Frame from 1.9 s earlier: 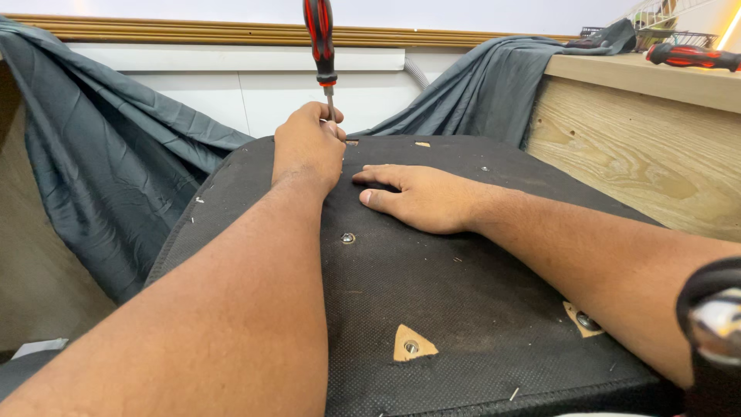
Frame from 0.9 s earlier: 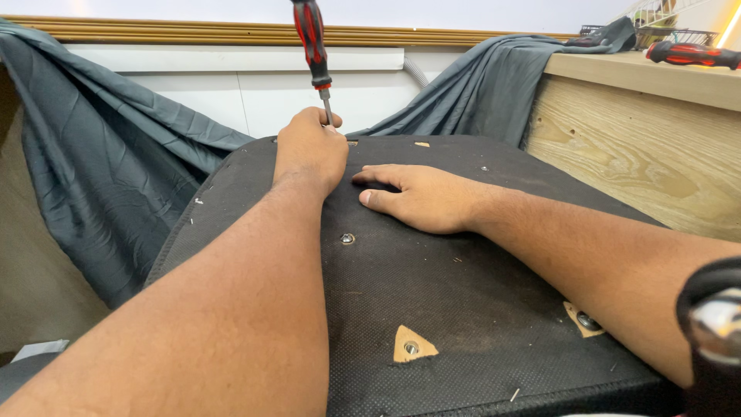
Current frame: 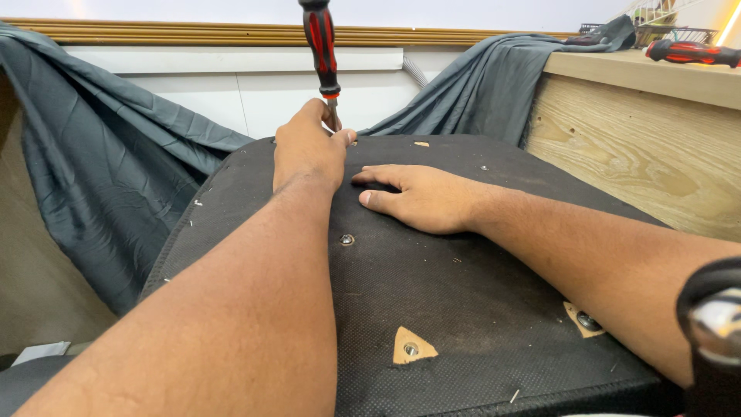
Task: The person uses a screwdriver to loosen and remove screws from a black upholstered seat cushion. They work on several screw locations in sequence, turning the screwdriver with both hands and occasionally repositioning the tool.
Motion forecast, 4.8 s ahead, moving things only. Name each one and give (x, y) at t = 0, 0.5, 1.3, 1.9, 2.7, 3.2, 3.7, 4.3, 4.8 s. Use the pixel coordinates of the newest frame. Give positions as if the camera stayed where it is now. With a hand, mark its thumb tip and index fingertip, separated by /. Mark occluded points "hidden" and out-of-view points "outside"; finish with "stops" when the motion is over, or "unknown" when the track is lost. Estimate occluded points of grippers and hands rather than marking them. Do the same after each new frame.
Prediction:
red and black screwdriver: (329, 83) (362, 79) (421, 109) (404, 118) (401, 118) (397, 115) (398, 117) (420, 104) (402, 101)
left hand: (349, 136)/(337, 133) (383, 129)/(375, 136) (344, 174)/(334, 174) (343, 174)/(339, 171) (351, 178)/(346, 162) (351, 178)/(335, 165) (352, 180)/(345, 166) (392, 167)/(389, 167) (392, 147)/(390, 146)
right hand: (366, 196)/(356, 177) (368, 175)/(363, 152) (406, 129)/(396, 148) (396, 144)/(387, 161) (396, 144)/(385, 164) (390, 143)/(381, 163) (393, 143)/(384, 162) (406, 125)/(397, 141) (396, 133)/(382, 142)

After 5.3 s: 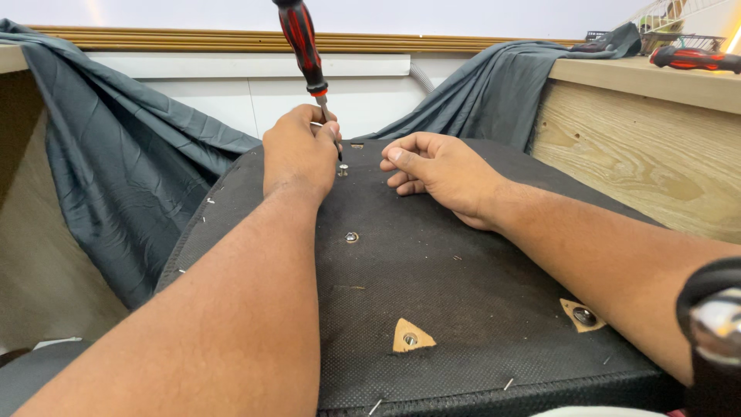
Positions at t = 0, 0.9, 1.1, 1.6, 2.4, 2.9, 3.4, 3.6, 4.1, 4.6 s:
red and black screwdriver: (316, 83) (345, 94) (342, 93) (342, 89) (307, 102) (365, 78) (441, 121) (433, 119) (398, 125) (393, 132)
left hand: (330, 125)/(333, 127) (344, 135)/(347, 135) (345, 134)/(346, 135) (347, 136)/(348, 136) (340, 138)/(337, 142) (389, 124)/(380, 138) (340, 156)/(329, 151) (337, 175)/(328, 171) (343, 184)/(334, 168) (343, 182)/(332, 161)
right hand: (391, 150)/(386, 160) (390, 152)/(385, 160) (391, 152)/(386, 160) (394, 151)/(387, 159) (396, 148)/(389, 155) (407, 132)/(392, 145) (415, 132)/(405, 156) (408, 134)/(400, 165) (402, 137)/(400, 166) (401, 141)/(400, 169)

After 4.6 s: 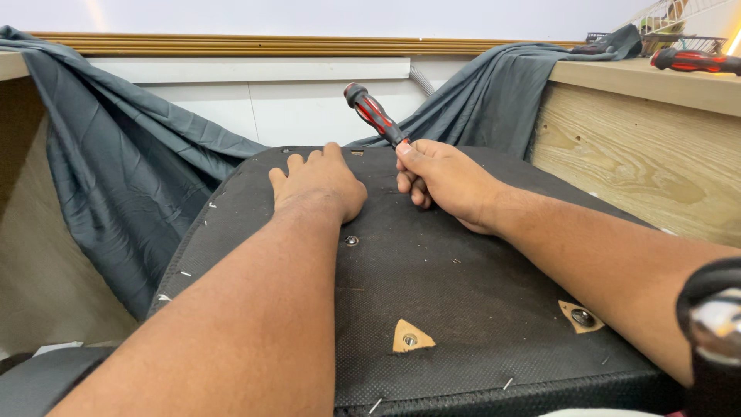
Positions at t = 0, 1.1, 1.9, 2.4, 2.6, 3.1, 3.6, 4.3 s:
red and black screwdriver: (395, 136) (400, 134) (390, 136) (391, 138) (390, 140) (420, 125) (420, 119) (418, 118)
left hand: (346, 185)/(335, 164) (347, 184)/(334, 169) (350, 186)/(338, 176) (351, 182)/(332, 165) (353, 188)/(342, 180) (353, 186)/(338, 169) (351, 186)/(350, 177) (349, 182)/(338, 167)
right hand: (403, 144)/(402, 172) (406, 143)/(404, 170) (399, 146)/(398, 173) (401, 148)/(398, 173) (407, 148)/(394, 169) (408, 139)/(397, 150) stops

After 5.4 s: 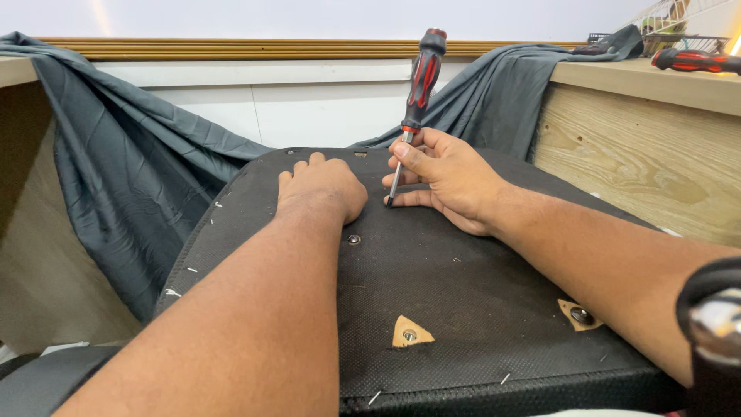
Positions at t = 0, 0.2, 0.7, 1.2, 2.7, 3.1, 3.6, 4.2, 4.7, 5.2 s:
red and black screwdriver: (413, 118) (412, 117) (411, 116) (410, 117) (331, 102) (330, 102) (352, 104) (323, 101) (378, 108) (320, 103)
left hand: (347, 188)/(340, 179) (347, 185)/(335, 173) (349, 188)/(338, 177) (352, 189)/(347, 175) (343, 150)/(346, 151) (343, 149)/(346, 151) (359, 155)/(344, 157) (341, 148)/(339, 154) (362, 156)/(353, 156) (347, 164)/(328, 150)
right hand: (397, 145)/(391, 152) (397, 144)/(390, 150) (395, 146)/(389, 149) (395, 146)/(389, 152) (372, 205)/(363, 186) stops

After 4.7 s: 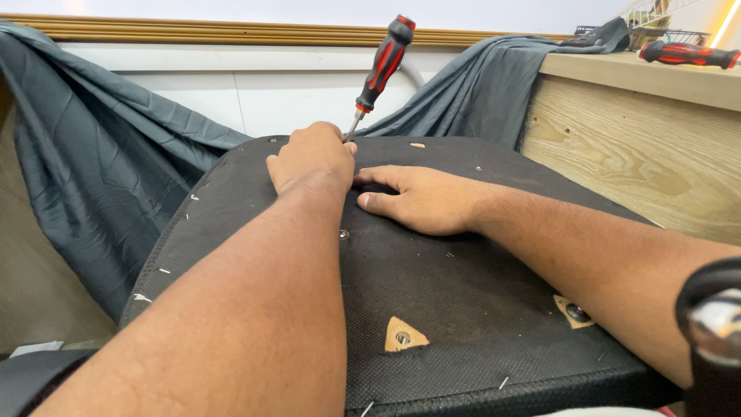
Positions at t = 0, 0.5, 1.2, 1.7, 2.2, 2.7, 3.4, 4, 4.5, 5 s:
red and black screwdriver: (367, 100) (307, 93) (316, 93) (319, 95) (317, 97) (325, 100) (348, 104) (440, 116) (428, 123) (431, 122)
left hand: (351, 149)/(341, 148) (335, 157)/(315, 143) (329, 148)/(313, 137) (335, 160)/(333, 147) (332, 162)/(324, 148) (340, 161)/(323, 133) (356, 164)/(336, 141) (354, 155)/(345, 140) (332, 184)/(323, 175) (334, 184)/(329, 173)
right hand: (362, 200)/(348, 179) (363, 201)/(350, 180) (358, 200)/(352, 180) (362, 200)/(351, 181) (364, 199)/(350, 181) (365, 201)/(350, 178) (364, 201)/(365, 183) (422, 109)/(406, 133) (407, 117)/(395, 145) (411, 117)/(398, 145)

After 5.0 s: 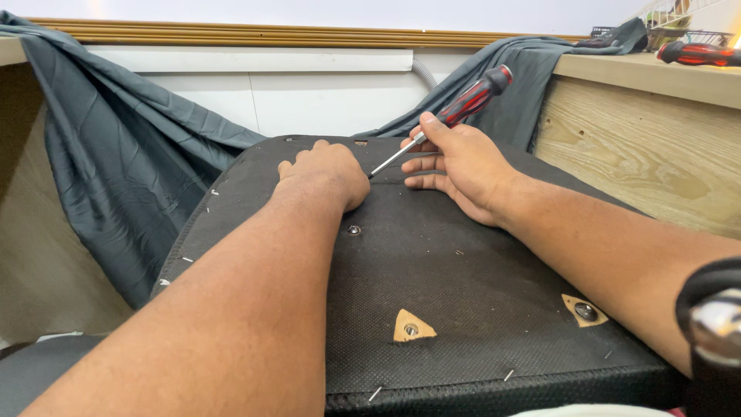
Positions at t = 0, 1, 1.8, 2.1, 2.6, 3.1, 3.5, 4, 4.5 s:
red and black screwdriver: (446, 118) (448, 115) (449, 113) (447, 112) (367, 91) (360, 89) (368, 90) (370, 91) (348, 86)
left hand: (347, 180)/(342, 169) (349, 178)/(336, 165) (356, 176)/(356, 157) (386, 168)/(398, 157) (362, 151)/(357, 147) (358, 149)/(354, 151) (357, 147)/(350, 148) (356, 146)/(354, 145) (347, 157)/(338, 145)
right hand: (426, 113)/(412, 141) (429, 110)/(413, 137) (429, 110)/(414, 136) (425, 107)/(409, 135) (408, 125)/(395, 143) (405, 129)/(399, 141) stops

